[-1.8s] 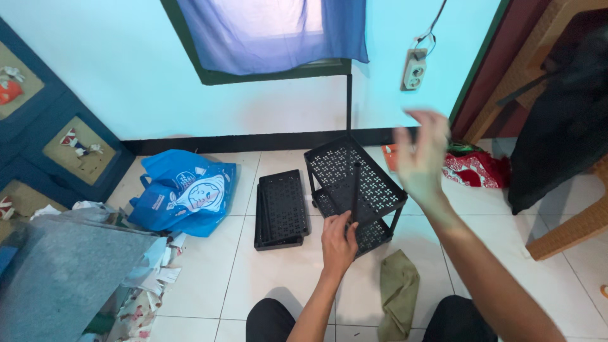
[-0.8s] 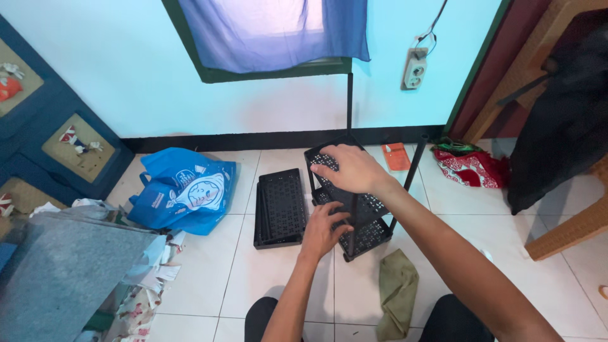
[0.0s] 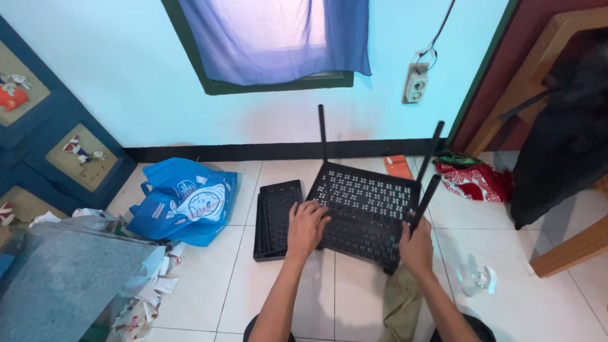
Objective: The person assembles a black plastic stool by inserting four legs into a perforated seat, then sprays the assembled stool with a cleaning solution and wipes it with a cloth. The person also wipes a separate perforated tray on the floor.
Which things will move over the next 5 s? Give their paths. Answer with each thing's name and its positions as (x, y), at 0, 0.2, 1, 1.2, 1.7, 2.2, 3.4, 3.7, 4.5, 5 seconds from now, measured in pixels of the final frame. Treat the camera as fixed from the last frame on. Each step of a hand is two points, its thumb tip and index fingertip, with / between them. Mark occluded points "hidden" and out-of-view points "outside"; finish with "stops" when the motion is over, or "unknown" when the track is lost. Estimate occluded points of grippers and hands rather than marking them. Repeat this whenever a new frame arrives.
black plastic leg tube: (264, 224) (264, 224) (266, 219) (267, 218) (278, 191) (306, 192) (315, 196) (315, 205) (321, 198) (316, 199)
clear spray bottle with white nozzle: (474, 278) (474, 278) (474, 278) (474, 278) (474, 278) (474, 278) (474, 278) (474, 278) (474, 278) (486, 282)
left hand: (330, 216)/(327, 209) (325, 219)/(330, 210) (279, 248)/(278, 246) (278, 244)/(278, 244) (293, 222)/(293, 218) (320, 222)/(314, 216) (323, 225)/(317, 218) (322, 225)/(316, 218) (325, 220)/(321, 218) (395, 279)/(391, 267)
right hand: (406, 223)/(413, 213) (407, 207)/(418, 194) (419, 202)/(419, 191) (419, 200)/(419, 189) (416, 202)/(417, 191) (419, 208)/(421, 195) (359, 162)/(381, 143) (257, 140)/(268, 94) (395, 254)/(397, 248) (478, 273)/(481, 270)

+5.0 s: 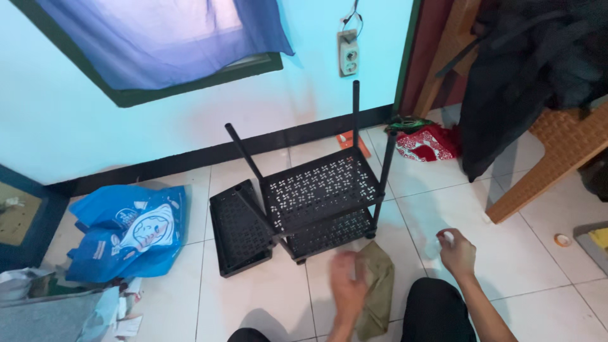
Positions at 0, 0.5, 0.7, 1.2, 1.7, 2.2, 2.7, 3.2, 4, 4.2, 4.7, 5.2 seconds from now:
black perforated plastic rack (stool): (322, 198) (322, 198) (322, 198) (322, 198) (322, 198) (322, 198) (322, 198) (322, 198) (325, 200) (323, 195) (301, 194) (298, 196)
black plastic leg tube: (257, 213) (257, 213) (257, 213) (257, 213) (257, 213) (257, 213) (257, 213) (257, 213) (257, 213) (244, 187) (218, 162) (216, 154)
clear spray bottle with white nozzle: (447, 243) (412, 271) (403, 273) (416, 290) (301, 270) (306, 272) (342, 239) (406, 207) (401, 211) (402, 228) (339, 267) (363, 212)
olive-green cloth: (376, 288) (376, 288) (376, 288) (373, 274) (352, 318) (265, 281) (262, 275) (275, 266) (328, 247) (318, 249) (308, 259) (317, 270)
left hand: (362, 265)/(356, 254) (416, 297)/(399, 262) (378, 280)/(383, 273) (385, 299)/(382, 288) (339, 308)/(341, 299) (254, 276)/(263, 263) (248, 253)/(247, 247) (265, 254)/(266, 249) (333, 234)/(323, 212) (309, 215)/(292, 199) (319, 236)/(304, 219) (303, 229)/(276, 213)
right hand: (438, 236)/(441, 232) (448, 227)/(434, 221) (443, 242)/(420, 234) (408, 262)/(401, 270) (271, 224)/(282, 230) (276, 230)/(292, 236) (325, 192)/(335, 203) (391, 159)/(405, 169) (383, 169)/(397, 152) (366, 193)/(372, 174) (307, 220)/(314, 211) (334, 162)/(351, 167)

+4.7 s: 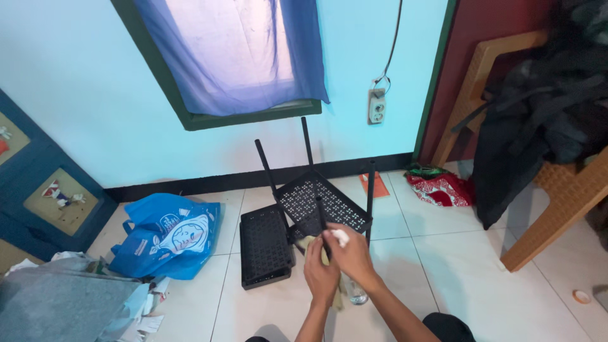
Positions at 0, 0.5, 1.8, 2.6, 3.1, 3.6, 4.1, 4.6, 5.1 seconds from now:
black perforated plastic rack (stool): (323, 211) (318, 215) (344, 229) (335, 222) (336, 220) (333, 220) (328, 224) stops
black plastic leg tube: (267, 170) (263, 166) (370, 156) (364, 152) stops
clear spray bottle with white nozzle: (350, 275) (374, 230) (371, 259) (402, 224) (404, 220) (387, 261) (382, 260) (364, 298) (414, 289)
olive-green cloth: (323, 266) (330, 278) (290, 252) (301, 264) (288, 245) (292, 253) (292, 255) (295, 261) (300, 270)
left hand: (334, 250)/(323, 233) (321, 243)/(298, 226) (292, 217)/(287, 208) (302, 243)/(297, 243) (303, 242)/(297, 242) (303, 243)/(297, 242) (302, 245)/(296, 244) (302, 244)/(295, 243) (300, 251)/(290, 244)
right hand: (327, 230)/(333, 224) (355, 184)/(368, 190) (351, 252)/(362, 242) (390, 182)/(403, 192) (386, 178)/(401, 188) (363, 227)/(377, 235) (367, 219)/(379, 227) (350, 268)/(358, 270) (408, 269)/(414, 263)

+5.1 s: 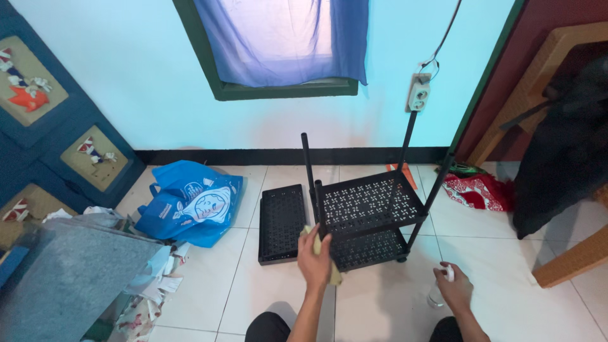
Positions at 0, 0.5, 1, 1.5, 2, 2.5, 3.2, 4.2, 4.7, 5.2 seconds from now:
black perforated plastic rack (stool): (369, 212) (403, 283) (403, 283) (403, 283) (403, 283) (403, 283) (403, 283) (381, 197) (362, 196) (368, 205)
black plastic leg tube: (407, 142) (413, 142) (413, 142) (413, 142) (413, 142) (413, 142) (413, 142) (360, 127) (335, 129) (332, 133)
olive-green cloth: (324, 255) (331, 245) (385, 202) (390, 217) (384, 235) (375, 223) (318, 230) (361, 240) (375, 236) (396, 221)
left hand: (326, 236)/(316, 228) (329, 229)/(322, 212) (370, 171)/(366, 164) (374, 170)/(376, 167) (369, 180)/(367, 179) (342, 197)/(333, 195) (310, 185)/(310, 179) (326, 220)/(325, 207) (323, 233)/(323, 222) (324, 237)/(323, 227)
right hand: (434, 268)/(440, 262) (436, 243)/(445, 234) (390, 175)/(394, 173) (394, 185)/(403, 177) (397, 202)/(406, 202) (411, 175)/(414, 171) (324, 198)/(321, 191) (355, 204)/(353, 203) (370, 197)/(387, 211) (377, 171)/(398, 174)

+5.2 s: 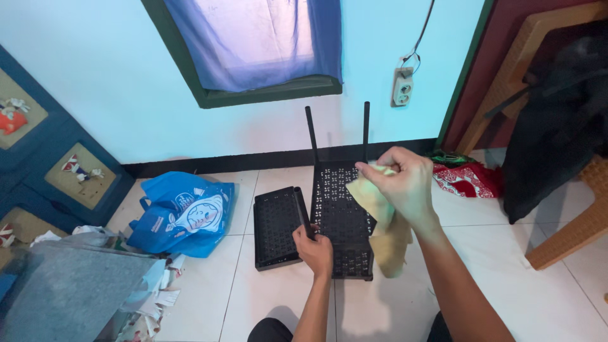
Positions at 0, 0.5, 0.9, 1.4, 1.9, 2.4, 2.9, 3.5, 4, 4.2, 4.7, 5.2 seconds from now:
black perforated plastic rack (stool): (342, 209) (338, 207) (336, 211) (331, 204) (335, 205) (331, 206) (332, 207) (323, 212) (334, 205) (343, 208) (345, 215) (345, 218)
black plastic leg tube: (313, 135) (309, 136) (308, 138) (307, 136) (303, 136) (294, 138) (288, 139) (284, 145) (280, 155) (279, 165) (278, 210) (279, 214)
olive-green cloth: (384, 219) (365, 221) (368, 224) (359, 232) (373, 261) (381, 236) (365, 237) (366, 207) (379, 208) (394, 207) (429, 185) (402, 226)
left hand: (316, 239)/(315, 229) (316, 240)/(316, 232) (316, 240)/(317, 232) (316, 240)/(317, 232) (317, 241)/(319, 234) (318, 241)/(319, 233) (317, 241)/(317, 231) (319, 243)/(320, 235) (351, 242)/(339, 236) (371, 251)/(360, 241) (388, 240)/(386, 222) (384, 239)/(383, 225)
right hand: (362, 169)/(382, 171) (357, 181)/(373, 188) (377, 180)/(375, 185) (371, 209)/(382, 206) (367, 212)/(375, 220) (367, 197)/(375, 193) (363, 221)/(373, 221) (368, 168)/(379, 170) (381, 204)/(391, 202) (395, 198)/(408, 194) (447, 172)/(425, 171) (408, 213)/(408, 203)

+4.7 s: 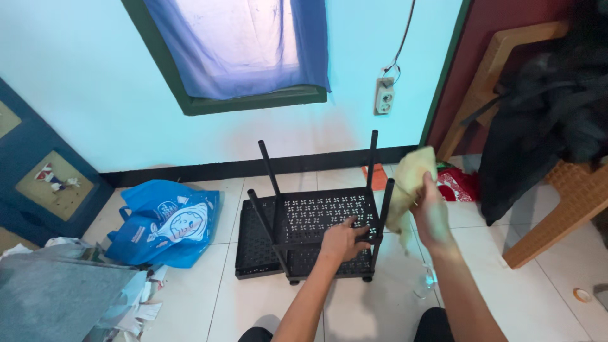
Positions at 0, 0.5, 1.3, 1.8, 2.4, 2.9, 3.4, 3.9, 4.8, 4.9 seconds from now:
black plastic leg tube: (262, 218) (263, 221) (264, 221) (264, 220) (263, 223) (262, 222) (294, 242) (308, 246) (336, 237) (337, 234)
olive-green cloth: (409, 190) (384, 230) (370, 239) (373, 225) (371, 242) (368, 239) (389, 222) (372, 224) (353, 260) (349, 264)
left hand: (371, 245)/(369, 227) (367, 244)/(366, 230) (359, 241)/(359, 232) (361, 243)/(365, 231) (359, 243)/(365, 231) (361, 240)/(362, 230) (336, 255)/(340, 242) (300, 259)/(299, 252) (333, 243)/(333, 237) (335, 241)/(333, 233)
right hand: (425, 177)/(404, 177) (389, 217)/(389, 208) (382, 219)/(386, 211) (381, 196)/(383, 187) (381, 215)/(383, 209) (376, 227)/(376, 224) (393, 211)/(398, 209) (380, 203)/(386, 203) (346, 258)/(350, 268) (344, 261)/(347, 262)

